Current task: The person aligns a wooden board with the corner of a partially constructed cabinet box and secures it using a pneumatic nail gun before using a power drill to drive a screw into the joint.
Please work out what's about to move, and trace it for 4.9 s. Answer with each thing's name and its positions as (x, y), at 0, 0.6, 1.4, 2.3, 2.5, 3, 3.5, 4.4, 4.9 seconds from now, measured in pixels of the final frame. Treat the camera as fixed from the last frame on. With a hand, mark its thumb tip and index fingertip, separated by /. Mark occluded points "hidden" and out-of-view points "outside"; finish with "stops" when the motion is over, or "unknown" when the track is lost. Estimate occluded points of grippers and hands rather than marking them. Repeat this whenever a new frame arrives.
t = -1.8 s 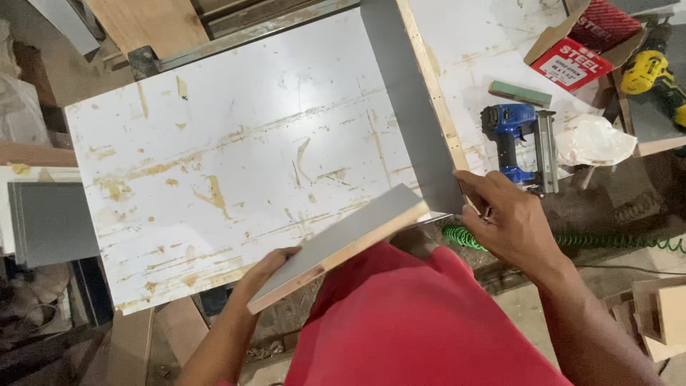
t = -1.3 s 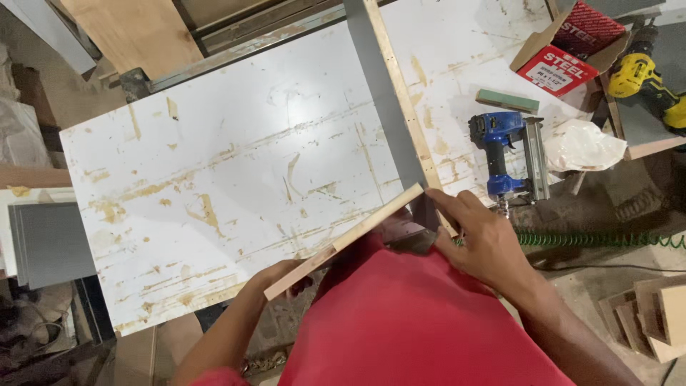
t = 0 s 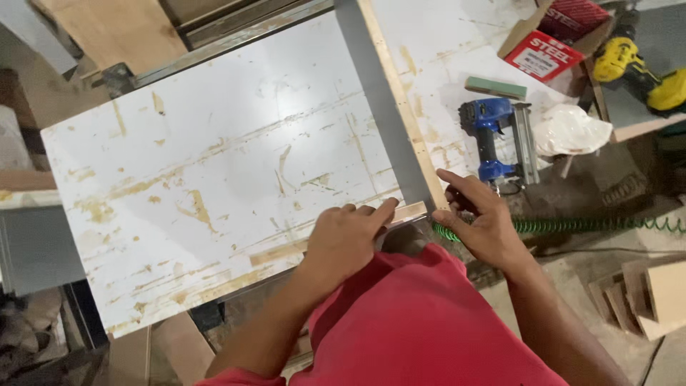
long grey panel with notched corner: (390, 96) (417, 115) (409, 102) (409, 107) (410, 101) (435, 89) (435, 88) (431, 87) (420, 96)
short grey wooden panel: (334, 238) (342, 245) (361, 239) (368, 230) (369, 230) (386, 228) (384, 224) (380, 223) (375, 227)
left hand: (376, 233)/(394, 210) (417, 223)/(416, 206) (447, 210)/(443, 201) (451, 199)/(449, 196) (453, 197)/(451, 194) (459, 199)/(458, 195) (461, 198)/(459, 197) (455, 197)/(455, 193) (453, 195)/(456, 195)
right hand: (436, 218)/(441, 178) (437, 240)/(436, 181) (419, 220)/(416, 196) (426, 204)/(423, 179) (426, 205)/(423, 178) (421, 208)/(425, 184) (421, 209)/(424, 180) (431, 215)/(422, 173) (437, 217)/(434, 191)

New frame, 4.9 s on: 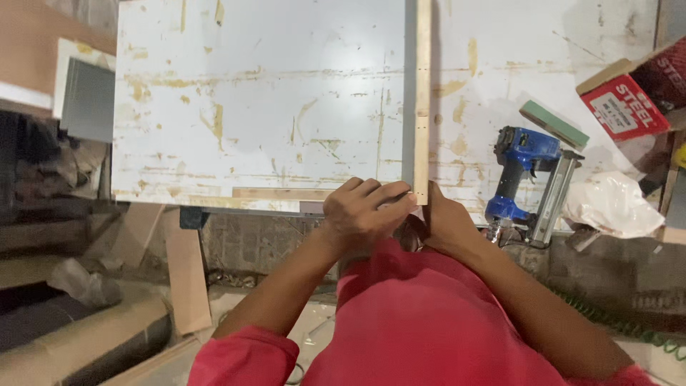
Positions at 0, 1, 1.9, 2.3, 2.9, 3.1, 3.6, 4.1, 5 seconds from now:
long grey panel with notched corner: (419, 86) (448, 100) stops
blue pneumatic nail gun: (530, 179) (566, 192) (491, 227) (487, 227) (492, 218) (467, 220) (459, 226) (457, 229) (480, 229)
left hand: (409, 202)/(412, 203) (417, 203)/(415, 203) (412, 206)/(415, 204) (412, 205)/(416, 205) (408, 213)/(392, 191) (409, 213)/(393, 197) (404, 214)/(391, 199) (406, 215)/(389, 202) (405, 213)/(384, 199)
right hand: (411, 223)/(424, 198) (548, 210)/(559, 210) (488, 240)/(495, 251) (483, 239)/(491, 250) (490, 213)/(483, 221) (470, 208)/(460, 214) (457, 214)/(451, 223) (457, 216)/(451, 221) (476, 214)/(488, 243)

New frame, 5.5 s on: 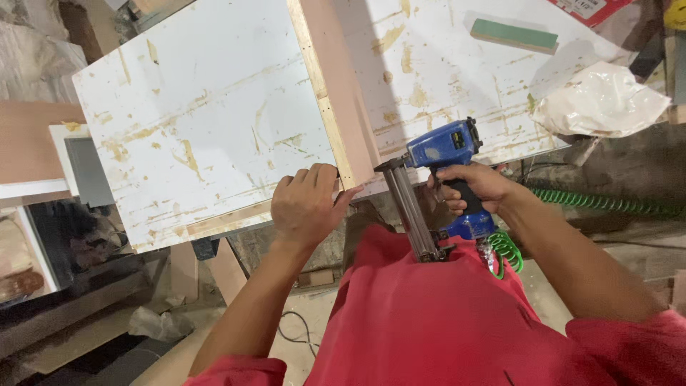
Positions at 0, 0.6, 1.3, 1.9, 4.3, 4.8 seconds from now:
short grey wooden panel: (263, 210) (332, 211) (295, 221) stops
blue pneumatic nail gun: (437, 188) (517, 207) (502, 233) hidden hidden hidden
left hand: (357, 194)/(329, 187) (414, 237)/(408, 209) (289, 276)/(298, 274) (164, 298)/(194, 274) (76, 379)/outside outside
right hand: (436, 176)/(444, 192) (484, 222)/(513, 201) (432, 284)/(429, 268) (191, 277)/(198, 283) (101, 385)/outside outside

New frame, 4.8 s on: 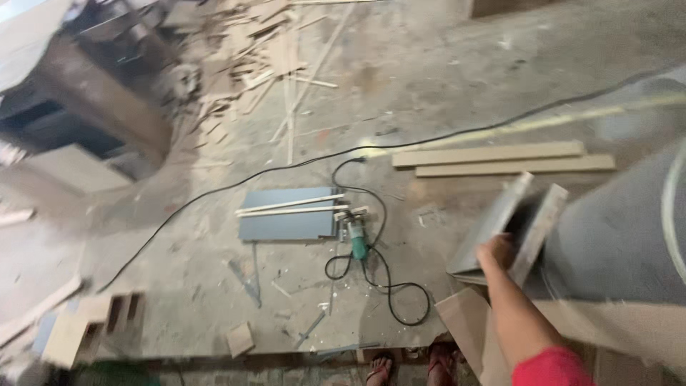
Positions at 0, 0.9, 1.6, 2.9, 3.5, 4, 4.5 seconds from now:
long grey rectangular panel: (491, 225) outside outside outside outside outside outside
left hand: (365, 377)/(364, 372) outside outside outside outside outside outside
right hand: (480, 248)/(509, 240) outside outside outside outside outside outside

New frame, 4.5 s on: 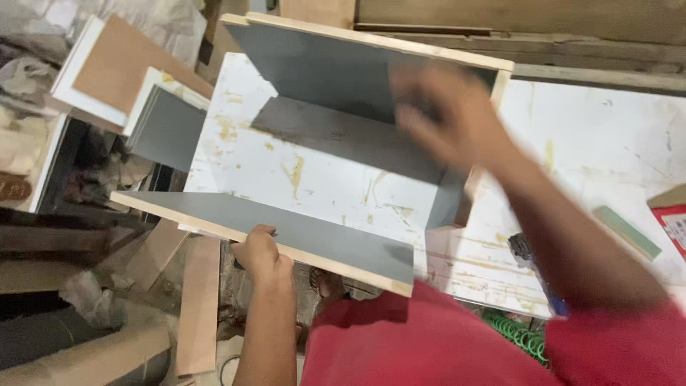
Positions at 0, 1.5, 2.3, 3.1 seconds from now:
long grey rectangular panel: (281, 236) (303, 205) (303, 194) (307, 193)
left hand: (273, 236)/(254, 242) (388, 229)/(395, 212) (388, 220)/(393, 203) (439, 236)/(444, 219)
right hand: (401, 120)/(396, 93) (435, 243)/(441, 238) (435, 237)/(441, 231) (434, 236)/(443, 228)

